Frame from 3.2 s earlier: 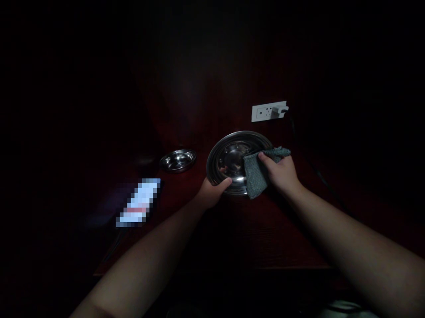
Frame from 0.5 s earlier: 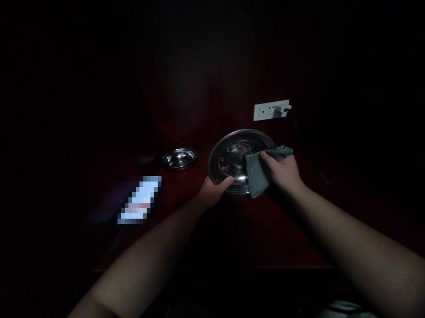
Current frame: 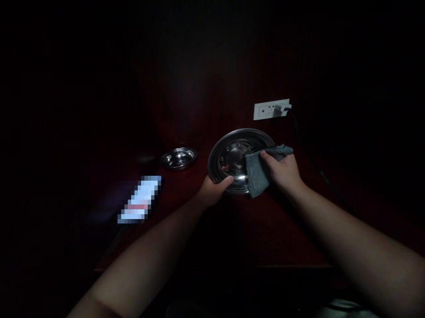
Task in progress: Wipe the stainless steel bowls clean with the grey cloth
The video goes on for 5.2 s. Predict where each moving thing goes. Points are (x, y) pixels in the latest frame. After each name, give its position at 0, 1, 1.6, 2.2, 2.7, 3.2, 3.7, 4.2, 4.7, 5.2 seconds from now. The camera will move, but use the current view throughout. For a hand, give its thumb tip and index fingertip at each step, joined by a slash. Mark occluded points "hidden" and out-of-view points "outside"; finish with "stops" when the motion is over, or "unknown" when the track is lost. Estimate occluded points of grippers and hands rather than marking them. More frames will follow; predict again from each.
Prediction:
large stainless steel bowl: (242, 160) (240, 161) (239, 161) (239, 158) (240, 156) (241, 153) (232, 154) (231, 152) stops
grey cloth: (260, 168) (257, 167) (260, 161) (259, 157) (260, 156) (262, 156) (248, 161) (246, 167) stops
left hand: (234, 178)/(234, 166) (226, 174)/(228, 172) (216, 173)/(221, 161) (220, 166)/(211, 155) (219, 170)/(217, 154) (220, 167)/(211, 153) (224, 169)/(224, 161) (224, 170)/(223, 159) (226, 171)/(224, 159) (227, 171)/(226, 161)
right hand: (260, 153)/(260, 152) (258, 154)/(259, 154) (263, 160)/(264, 154) (264, 152)/(267, 147) (264, 155)/(267, 150) (265, 154)/(275, 152) (254, 156)/(253, 157) (252, 161)/(250, 164) (248, 163)/(246, 164) (248, 163)/(246, 164)

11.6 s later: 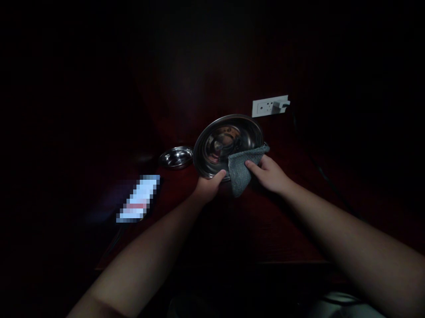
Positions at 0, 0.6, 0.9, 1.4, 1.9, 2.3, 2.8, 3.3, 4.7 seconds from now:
large stainless steel bowl: (228, 148) (229, 147) (229, 147) (229, 147) (230, 149) (238, 150) (239, 149) (235, 150) (244, 148)
grey cloth: (243, 166) (243, 166) (243, 167) (243, 166) (246, 163) (254, 156) (258, 156) (255, 158) (264, 154)
right hand: (245, 162)/(243, 164) (245, 162)/(244, 164) (245, 162)/(244, 164) (245, 162)/(244, 164) (249, 158)/(248, 159) (260, 150)/(260, 148) (265, 147)/(263, 147) (264, 147)/(260, 147) (264, 146)/(261, 153)

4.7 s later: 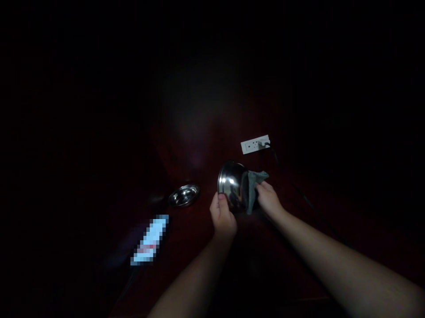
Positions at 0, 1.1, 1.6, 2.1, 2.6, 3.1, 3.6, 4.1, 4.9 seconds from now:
large stainless steel bowl: (234, 186) (229, 186) (243, 191) (248, 193) (241, 186) (234, 185) (237, 183) (238, 188) (237, 192)
grey cloth: (253, 188) (242, 192) (251, 186) (255, 179) (258, 206) (253, 193) (255, 181) (247, 191) (245, 187)
left hand: (221, 194)/(232, 196) (237, 204)/(243, 197) (248, 214)/(250, 221) (246, 218)/(250, 225) (253, 214)/(257, 201) (251, 212)/(253, 198) (249, 208)/(255, 203) (246, 208)/(246, 214) (258, 220)/(250, 214)
right hand: (252, 182)/(251, 187) (241, 198)/(236, 177) (255, 183)/(245, 171) (256, 177)/(248, 184) (250, 186)/(250, 193) (252, 179)/(243, 186) (258, 179)/(247, 179) (247, 193)/(245, 174) (245, 193)/(240, 175)

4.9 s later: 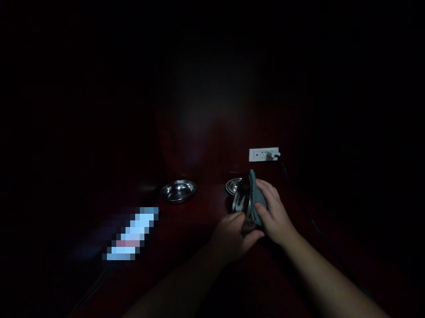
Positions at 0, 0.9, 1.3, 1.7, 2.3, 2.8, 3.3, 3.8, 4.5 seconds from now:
large stainless steel bowl: (244, 201) (240, 201) (236, 192) (234, 189) (242, 200) (248, 203) (251, 205) (251, 207) (243, 202)
grey cloth: (256, 197) (251, 212) (249, 219) (251, 214) (257, 200) (258, 203) (263, 200) (266, 197) (263, 198)
left hand: (264, 237)/(254, 228) (236, 216)/(245, 216) (240, 212)/(246, 205) (249, 217)/(254, 202) (245, 216)/(247, 226) (244, 217)/(248, 229) (246, 220)/(250, 232) (261, 232)/(267, 224) (255, 232)/(263, 225)

